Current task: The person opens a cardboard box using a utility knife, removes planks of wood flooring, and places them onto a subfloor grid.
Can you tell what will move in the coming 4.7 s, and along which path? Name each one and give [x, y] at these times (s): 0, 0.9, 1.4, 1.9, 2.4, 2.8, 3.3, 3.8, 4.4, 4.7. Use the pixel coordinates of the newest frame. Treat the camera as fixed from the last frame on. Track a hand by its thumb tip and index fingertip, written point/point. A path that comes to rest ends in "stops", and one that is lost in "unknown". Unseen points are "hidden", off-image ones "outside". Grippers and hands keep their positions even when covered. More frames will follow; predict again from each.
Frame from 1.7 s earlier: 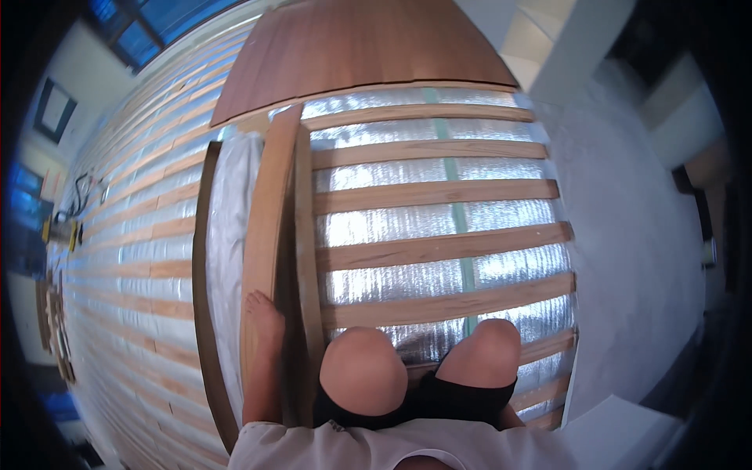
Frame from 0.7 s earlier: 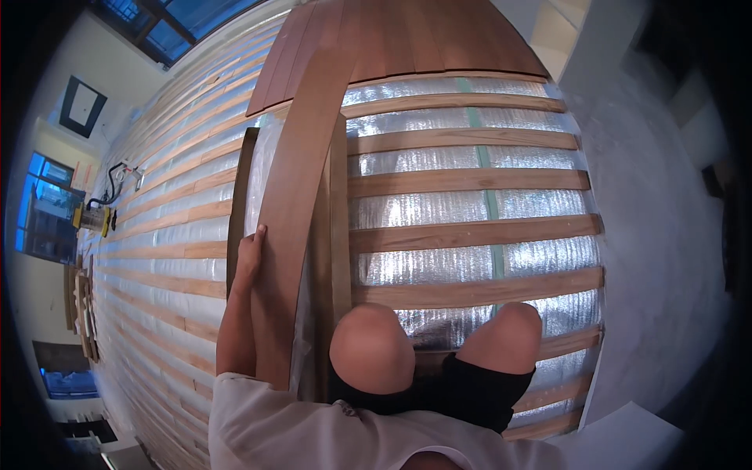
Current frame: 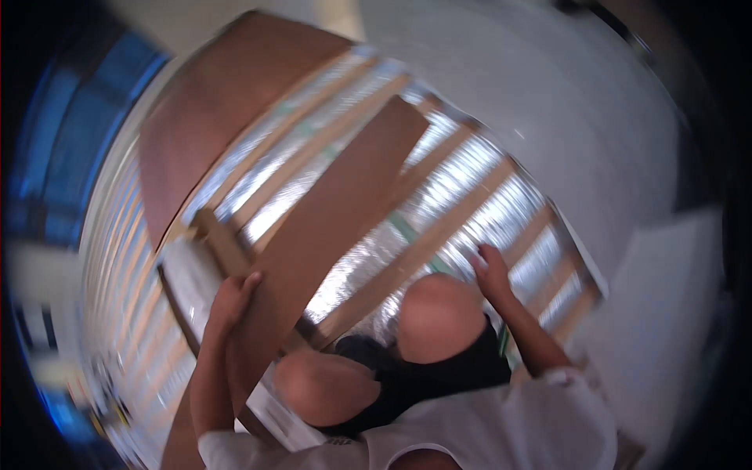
brown wooden floor plank: [282, 288] [375, 259] [439, 179] [477, 172] [526, 210] [457, 157] [464, 140] [502, 175] [507, 177] [330, 159]
left hand: [252, 277]/[247, 289] [423, 259]/[406, 253] [487, 219]/[467, 209] [451, 194]/[447, 185] [437, 202]/[437, 204] [448, 198]/[429, 172] [464, 181]/[444, 156] [463, 173]/[449, 154] [429, 182]/[430, 167] [304, 245]/[302, 234]
right hand: [470, 259]/[476, 245] [519, 304]/[521, 316] [542, 291]/[541, 305] [547, 260]/[548, 275] [548, 239]/[551, 250] [519, 259]/[534, 231] [525, 244]/[541, 218] [532, 237]/[546, 215] [535, 228]/[547, 212] [538, 226]/[549, 210]

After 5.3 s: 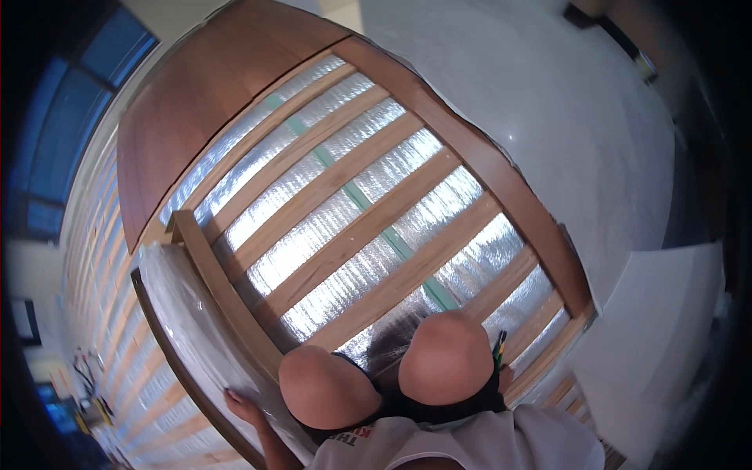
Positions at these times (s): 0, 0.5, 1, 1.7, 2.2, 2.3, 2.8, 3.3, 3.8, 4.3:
brown wooden floor plank: hidden hidden hidden [207, 381] [207, 381] [207, 381] [222, 383] [208, 399] [201, 369] [164, 296]
white foam wrapping sheet: [211, 352] [211, 352] [208, 376] [181, 369] [164, 376] [171, 392] stops
left hand: [231, 392]/[225, 389] [242, 394]/[223, 395] [241, 384]/[224, 373] [193, 399]/[185, 391] [190, 384]/[186, 379] [205, 384]/[199, 382] [254, 398]/[224, 397] [250, 408]/[215, 401] [248, 388]/[212, 370] [179, 350]/[202, 321]
right hand: [489, 363]/[504, 366] [503, 355]/[508, 357] [506, 313]/[511, 311] [497, 302]/[501, 298] [485, 311]/[489, 307] [480, 315]/[482, 310] [490, 342]/[496, 341] [479, 305]/[481, 302] [451, 283]/[450, 275] [418, 278]/[420, 271]

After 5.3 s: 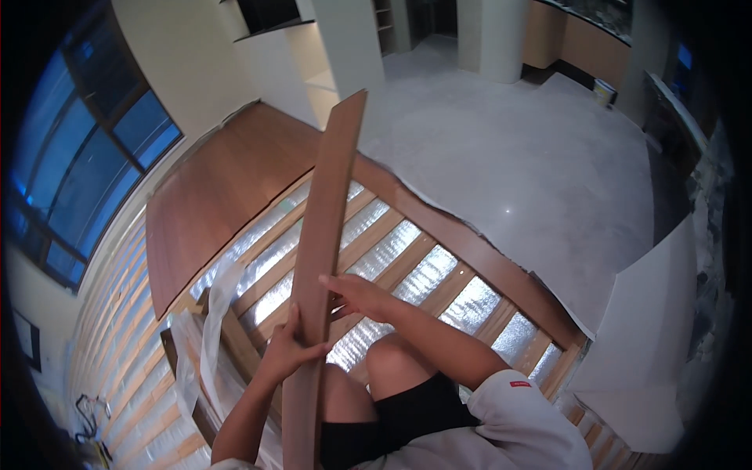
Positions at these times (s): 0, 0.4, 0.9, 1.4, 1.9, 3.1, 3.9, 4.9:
brown wooden floor plank: [311, 282] [335, 282] [347, 263] [347, 264] [379, 329] [412, 295] [429, 279] [429, 271]
white foam wrapping sheet: [214, 329] [214, 329] [214, 329] [214, 329] [214, 329] [214, 329] [244, 301] [238, 358]
left hand: [328, 351]/[292, 309] [289, 363]/[288, 365] [286, 387]/[284, 397] [234, 342]/[217, 355] [255, 270]/[235, 264] [422, 268]/[413, 264] [241, 300]/[241, 302] [266, 443]/[259, 448]
right hand: [327, 276]/[318, 286] [348, 277]/[342, 283] [393, 230]/[385, 223] [461, 196]/[444, 195] [461, 352]/[438, 352] [516, 386]/[501, 383] [517, 354]/[505, 352] [427, 297]/[429, 281]

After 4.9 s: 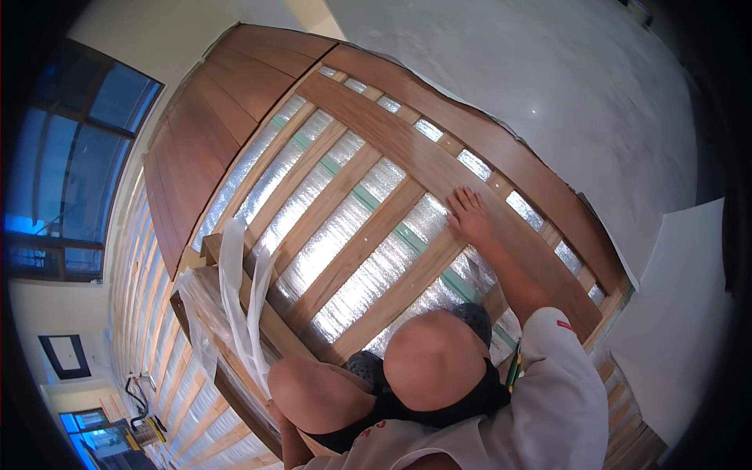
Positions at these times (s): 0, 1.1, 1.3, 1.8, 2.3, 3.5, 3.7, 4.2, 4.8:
brown wooden floor plank: [452, 179] [215, 233] stops
green and yellow utility knife: [515, 368] [515, 368] [522, 350] [529, 346] [391, 221] [293, 370] [287, 376] [287, 372] [329, 302]
long cardboard box: [253, 358] [253, 358] [253, 358] [253, 358] [253, 358] [274, 380] [273, 379] [285, 370] [302, 364]
left hand: [288, 396]/[283, 400] [285, 394]/[271, 396] [279, 392]/[264, 392] [285, 409]/[272, 411] [301, 403]/[276, 409] [323, 417]/[300, 415] [316, 422]/[300, 415] [304, 417]/[285, 411] [275, 416]/[266, 419]
right hand: [452, 217]/[454, 197] [476, 241]/[476, 230] [513, 349]/[525, 339] [512, 358]/[525, 354] [421, 227]/[422, 218] [305, 385]/[304, 382] [294, 393]/[294, 389] [295, 388]/[300, 382] [352, 302]/[362, 290]

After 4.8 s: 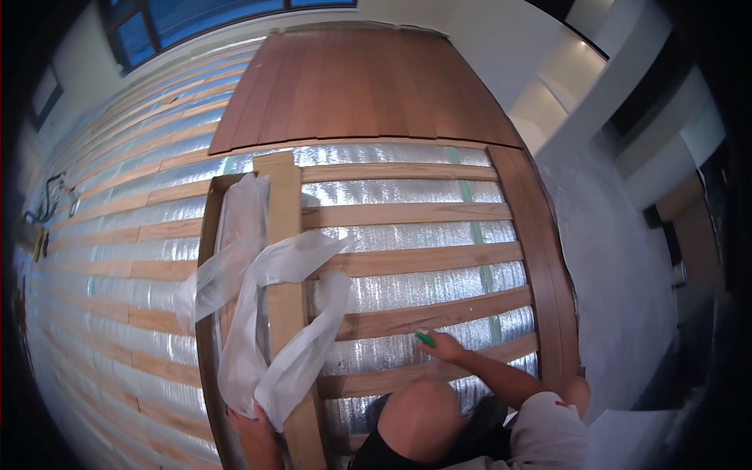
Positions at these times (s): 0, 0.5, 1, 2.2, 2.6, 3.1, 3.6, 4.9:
brown wooden floor plank: [229, 315] [229, 315] [229, 315] [263, 456] [249, 459] [269, 453] [270, 431] [263, 456]
green and yellow utility knife: [423, 338] [510, 331] [489, 445] hidden hidden hidden hidden hidden
left hand: [256, 406]/[231, 399] [252, 405]/[231, 397] [231, 426]/[225, 417] outside/[263, 467] outside outside/[271, 467] [285, 461]/[250, 453] [274, 459]/[271, 459]
right hand: [420, 347]/[430, 342] [502, 348]/[508, 349] [473, 450]/[478, 454] [496, 462]/[501, 459] outside [485, 469]/[490, 464] outside/[487, 467] [514, 442]/[513, 439]

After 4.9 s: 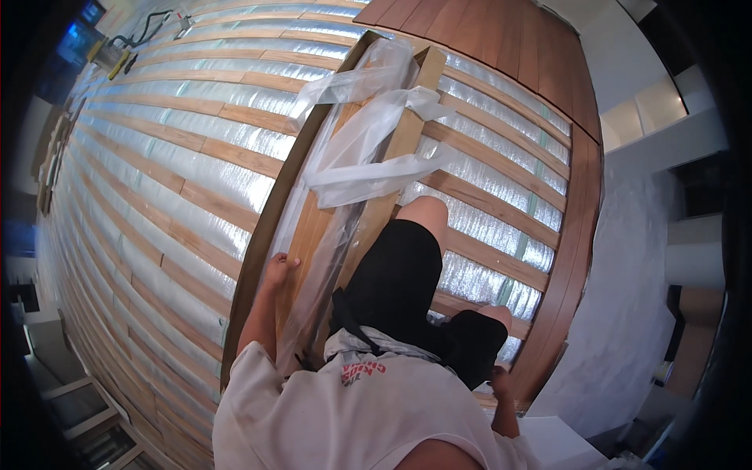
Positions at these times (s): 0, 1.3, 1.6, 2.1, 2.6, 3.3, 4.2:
brown wooden floor plank: [311, 223] [327, 236] [301, 239] [352, 204] [422, 268] [426, 302] [506, 236]
left hand: [300, 258]/[295, 259] [258, 336]/[266, 352] [262, 349]/[271, 358] [275, 332]/[291, 355] [319, 283]/[309, 282] [371, 229]/[353, 211] [538, 238]/[529, 206]
right hand: [492, 369]/[491, 368] [327, 276]/[321, 275] [309, 296]/[310, 289] [397, 240]/[373, 231] [453, 297]/[444, 283] [529, 379]/[528, 379] [457, 442]/[452, 433]

